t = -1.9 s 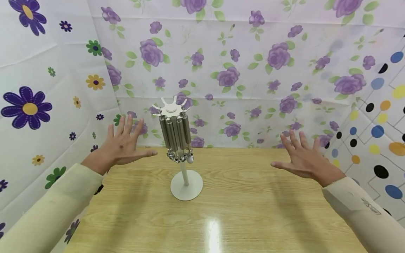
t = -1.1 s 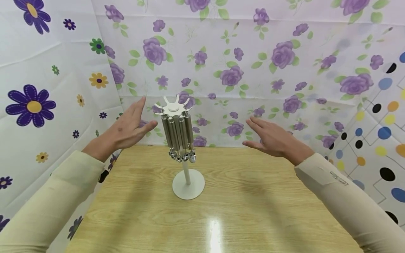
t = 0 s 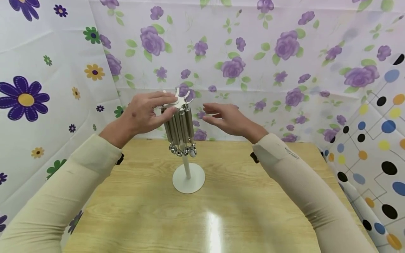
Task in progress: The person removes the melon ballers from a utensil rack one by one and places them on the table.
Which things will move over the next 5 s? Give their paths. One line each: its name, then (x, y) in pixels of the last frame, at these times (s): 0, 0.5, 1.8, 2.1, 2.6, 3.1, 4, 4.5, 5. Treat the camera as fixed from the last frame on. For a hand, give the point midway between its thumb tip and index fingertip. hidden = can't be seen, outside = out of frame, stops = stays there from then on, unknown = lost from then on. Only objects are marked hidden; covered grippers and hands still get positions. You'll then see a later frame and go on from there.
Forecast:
small steel melon baller: hidden hidden (209, 131) (215, 139) (216, 150) (216, 163) (216, 173) (216, 180) (216, 180)
right hand: (201, 112) (188, 110) (207, 124) (213, 133) (213, 143) (213, 153) (214, 163) (213, 167) (213, 169)

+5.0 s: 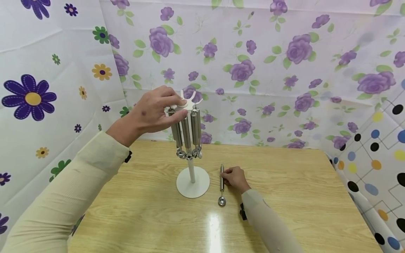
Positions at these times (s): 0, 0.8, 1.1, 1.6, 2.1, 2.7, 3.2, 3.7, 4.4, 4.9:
large steel oval scoop: (198, 131) (198, 131) (198, 131) (198, 131) (198, 132) (201, 129) (208, 128) (219, 137) (231, 158) (235, 167)
right hand: (218, 173) (224, 150) (219, 138) (205, 128) (194, 127) (199, 126) (206, 125) (216, 135) (228, 154) (232, 161)

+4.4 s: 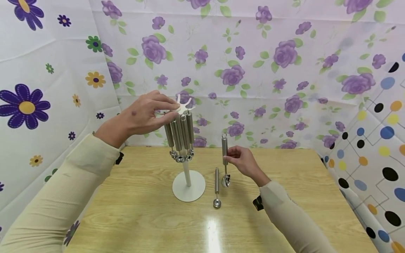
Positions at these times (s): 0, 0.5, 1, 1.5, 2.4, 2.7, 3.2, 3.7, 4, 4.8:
large steel oval scoop: (225, 160) (229, 168) (230, 176) (232, 182) (230, 191) stops
right hand: (222, 155) (226, 163) (227, 168) (229, 173) (226, 181) (226, 182) (229, 180) (231, 160) (228, 149) (216, 129)

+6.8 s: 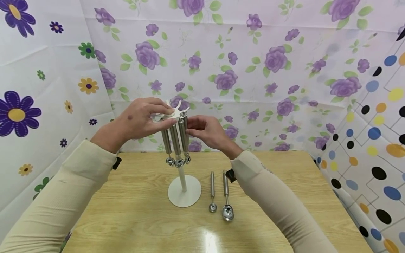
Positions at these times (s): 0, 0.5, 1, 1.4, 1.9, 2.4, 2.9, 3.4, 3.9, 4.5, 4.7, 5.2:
small steel melon baller: (186, 136) (198, 133) (214, 142) (222, 151) (232, 162) (237, 171) (239, 181) (242, 188) (242, 190) stops
right hand: (183, 127) (197, 126) (211, 138) (219, 146) (228, 156) (233, 165) (235, 174) (238, 178) (237, 179) (236, 181) (236, 182) (240, 178)

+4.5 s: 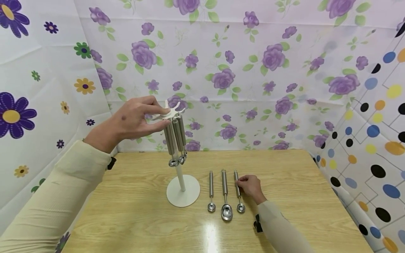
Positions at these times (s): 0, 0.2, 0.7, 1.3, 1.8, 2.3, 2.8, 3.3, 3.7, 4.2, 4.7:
small steel melon baller: hidden hidden hidden hidden hidden hidden hidden hidden (183, 137) (182, 137) (187, 130)
right hand: (234, 180) (234, 181) (238, 177) (234, 162) (225, 149) (216, 143) (205, 135) (192, 131) (185, 127) (179, 129) (185, 127)

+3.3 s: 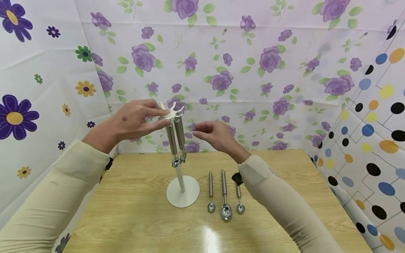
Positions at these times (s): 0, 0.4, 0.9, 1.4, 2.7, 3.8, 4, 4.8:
small steel melon baller: hidden (182, 138) (182, 138) (186, 131) (228, 153) (252, 180) (253, 182) (251, 191)
right hand: (192, 131) (184, 128) (178, 130) (184, 128) (225, 148) (248, 172) (249, 174) (247, 182)

